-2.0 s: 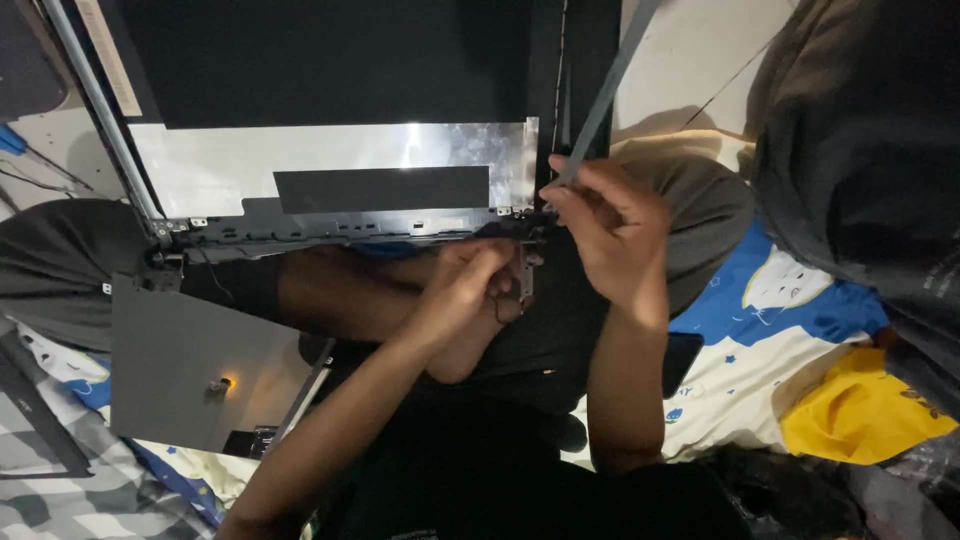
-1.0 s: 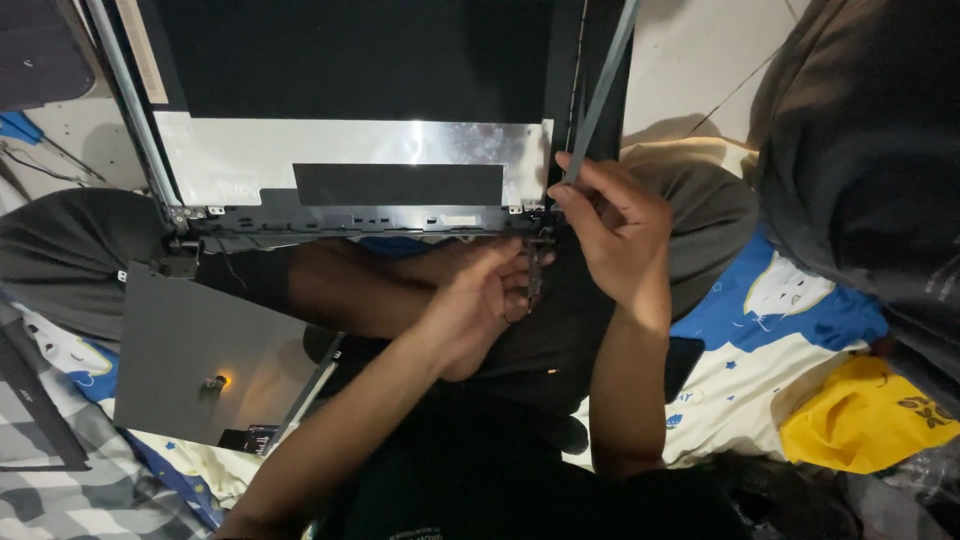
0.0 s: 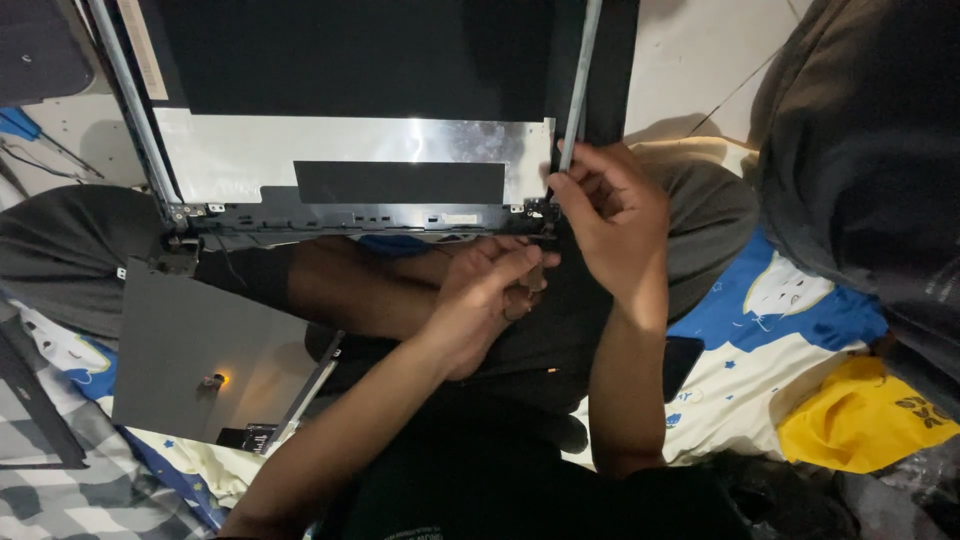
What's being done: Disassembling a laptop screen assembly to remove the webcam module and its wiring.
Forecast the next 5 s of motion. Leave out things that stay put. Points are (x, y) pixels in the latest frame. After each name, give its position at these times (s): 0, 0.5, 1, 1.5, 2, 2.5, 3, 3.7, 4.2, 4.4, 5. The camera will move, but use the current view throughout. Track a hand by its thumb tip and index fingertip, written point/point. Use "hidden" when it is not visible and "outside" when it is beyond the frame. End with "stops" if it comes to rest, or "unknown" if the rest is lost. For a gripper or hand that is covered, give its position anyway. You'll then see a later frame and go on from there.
metal hinge with long bracket rail: (578, 102) (586, 104) (700, 119) (639, 162) (579, 189) (543, 214) (550, 199) (553, 197) (566, 196) (568, 191) (567, 208)
left hand: (535, 247)/(538, 245) (544, 269)/(554, 280) (535, 283)/(534, 265) (538, 282)/(535, 244) (541, 259)/(552, 247) (533, 258)/(534, 256) (529, 254)/(525, 257) (513, 231)/(521, 230) (524, 244)/(526, 240) (511, 234)/(518, 233) (494, 228)/(511, 228)
right hand: (562, 174)/(565, 142) (564, 180)/(562, 159) (659, 173)/(644, 167) (580, 240)/(575, 227) (567, 248)/(557, 234) (561, 240)/(554, 215) (561, 238)/(558, 211) (559, 243)/(558, 216) (564, 247)/(556, 226) (540, 268)/(551, 227) (531, 251)/(534, 231)

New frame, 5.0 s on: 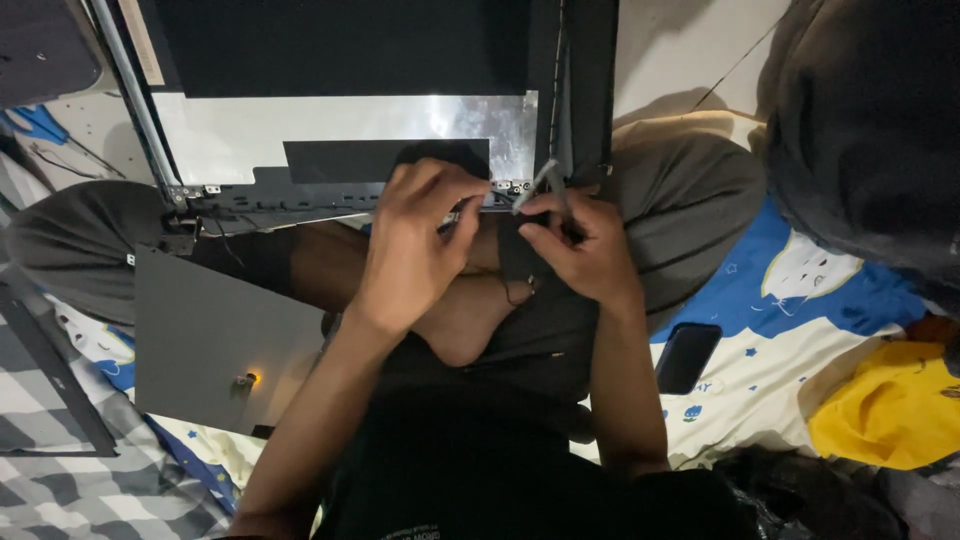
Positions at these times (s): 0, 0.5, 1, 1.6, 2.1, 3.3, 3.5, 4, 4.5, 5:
metal hinge with long bracket rail: (557, 180) (536, 191) (532, 191) (535, 188) (544, 189) (581, 174) (582, 175) (579, 174) (539, 180) (501, 209)
left hand: (477, 197)/(493, 195) (481, 205)/(497, 195) (480, 207)/(497, 201) (492, 211)/(487, 210) (491, 215)/(489, 206) (514, 217)/(509, 212) (510, 211)/(513, 208) (506, 210)/(511, 210) (498, 206)/(489, 210) (484, 212)/(480, 216)
right hand: (523, 226)/(524, 205) (525, 224)/(519, 206) (525, 222)/(520, 204) (525, 225)/(520, 204) (525, 225)/(519, 205) (526, 230)/(546, 182) (525, 229)/(546, 182) (525, 231)/(547, 188) (527, 235)/(534, 209) (517, 231)/(509, 199)

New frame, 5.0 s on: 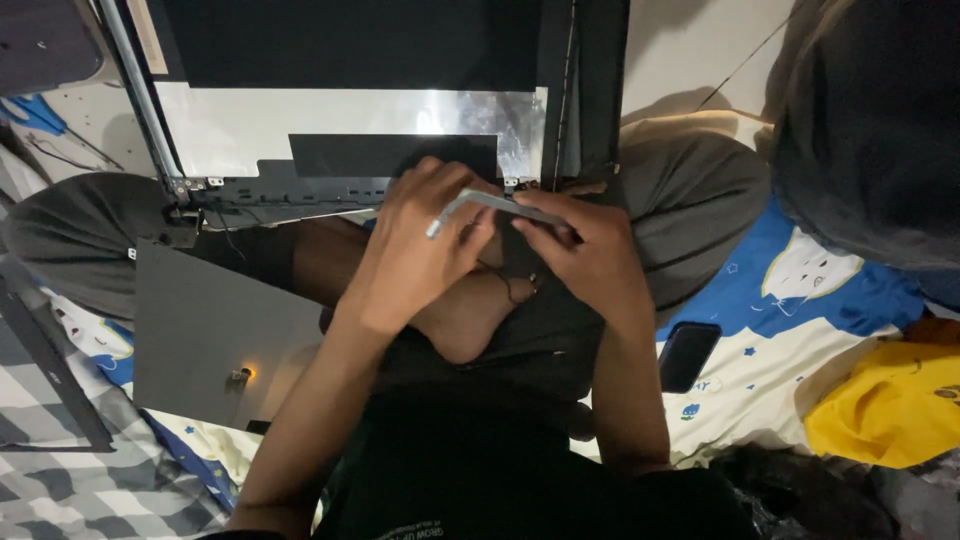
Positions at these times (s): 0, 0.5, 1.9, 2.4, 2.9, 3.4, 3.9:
metal hinge with long bracket rail: (507, 206) (495, 221) (513, 209) (796, 95) (562, 59) (569, 58) (602, 71)
left hand: (491, 208)/(487, 213) (499, 210)/(482, 223) (497, 211)/(478, 215) (500, 218)/(494, 199) (524, 243)/(512, 187) (540, 255)/(538, 212) (493, 234)/(517, 221)
right hand: (523, 228)/(515, 196) (524, 225)/(515, 204) (523, 227)/(513, 191) (690, 173)/(665, 149) (544, 109)/(534, 79) (554, 123)/(559, 98) (573, 134)/(569, 120)

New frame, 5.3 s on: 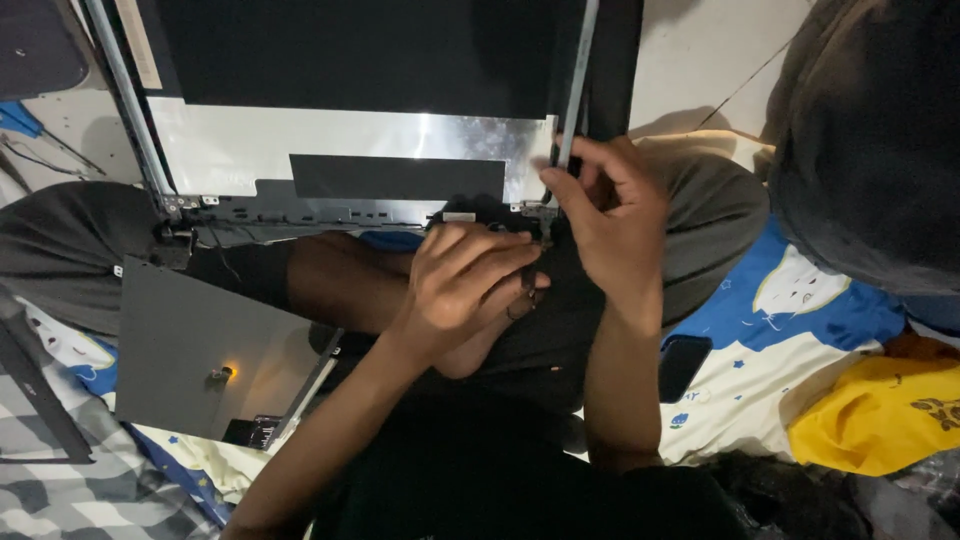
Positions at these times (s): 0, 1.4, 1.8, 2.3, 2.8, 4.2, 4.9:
metal hinge with long bracket rail: (574, 99) (570, 93) (569, 91) (567, 92) (572, 90) (589, 85) (586, 65)
left hand: (533, 278)/(541, 251) (540, 264)/(548, 233) (532, 265)/(535, 220) (528, 235)/(531, 208) (546, 241)/(557, 209) (526, 219)/(565, 212) (549, 289)/(558, 206)
right hand: (550, 170)/(563, 139) (547, 161)/(574, 119) (546, 160)/(574, 119) (547, 161)/(571, 121) (544, 165)/(573, 130) (576, 143)/(597, 78) outside

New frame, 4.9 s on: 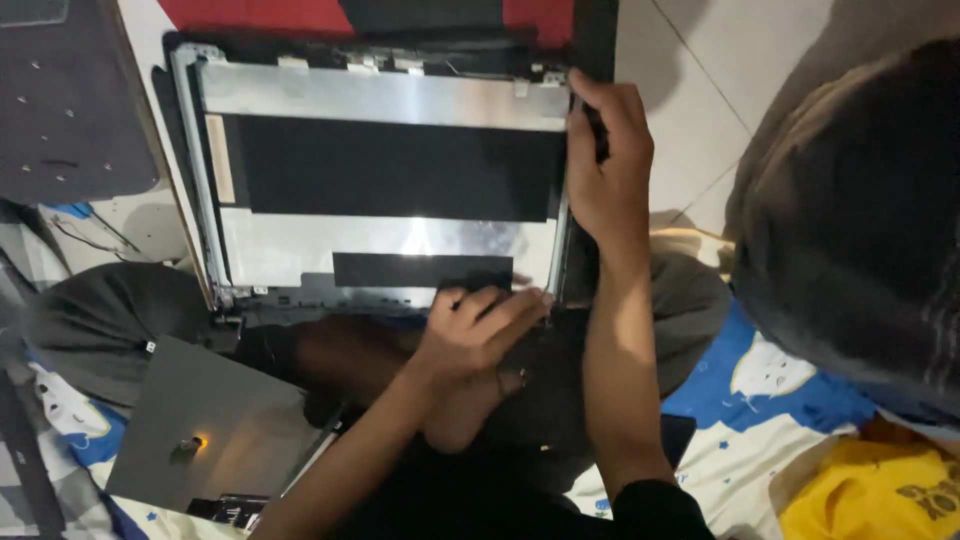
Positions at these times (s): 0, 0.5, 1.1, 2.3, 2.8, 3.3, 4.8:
left hand: (536, 371)/(544, 299) (518, 343)/(543, 303) (531, 365)/(533, 298) (518, 346)/(529, 335) (525, 343)/(526, 331) (528, 347)/(530, 325) (539, 351)/(537, 361)
right hand: (576, 116)/(571, 80) (580, 113)/(572, 79) (581, 119)/(579, 78) (582, 120)/(577, 93) (584, 123)/(579, 133) (585, 120)/(578, 129) (581, 121)/(575, 126)

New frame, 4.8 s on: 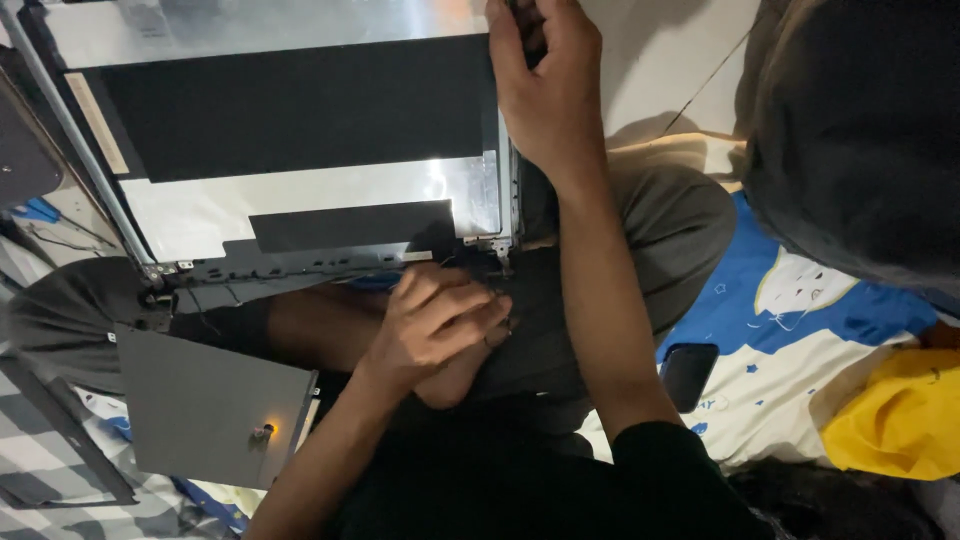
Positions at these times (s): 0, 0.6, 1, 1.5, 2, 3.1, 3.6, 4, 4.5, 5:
left hand: (501, 299)/(496, 310) (476, 312)/(469, 308) (508, 277)/(518, 283) (518, 269)/(518, 274) (530, 328)/(512, 262) (490, 257)/(543, 262) (481, 270)/(537, 260) (497, 277)/(530, 258) (496, 279)/(535, 266) (504, 297)/(527, 289)
right hand: (492, 8)/(488, 17) (496, 9)/(485, 8) (489, 1)/(488, 11) outside/(497, 29) (489, 2)/outside outside/(492, 12) (489, 0)/(491, 5) (491, 2)/outside (493, 0)/(511, 19) (509, 3)/(508, 20)

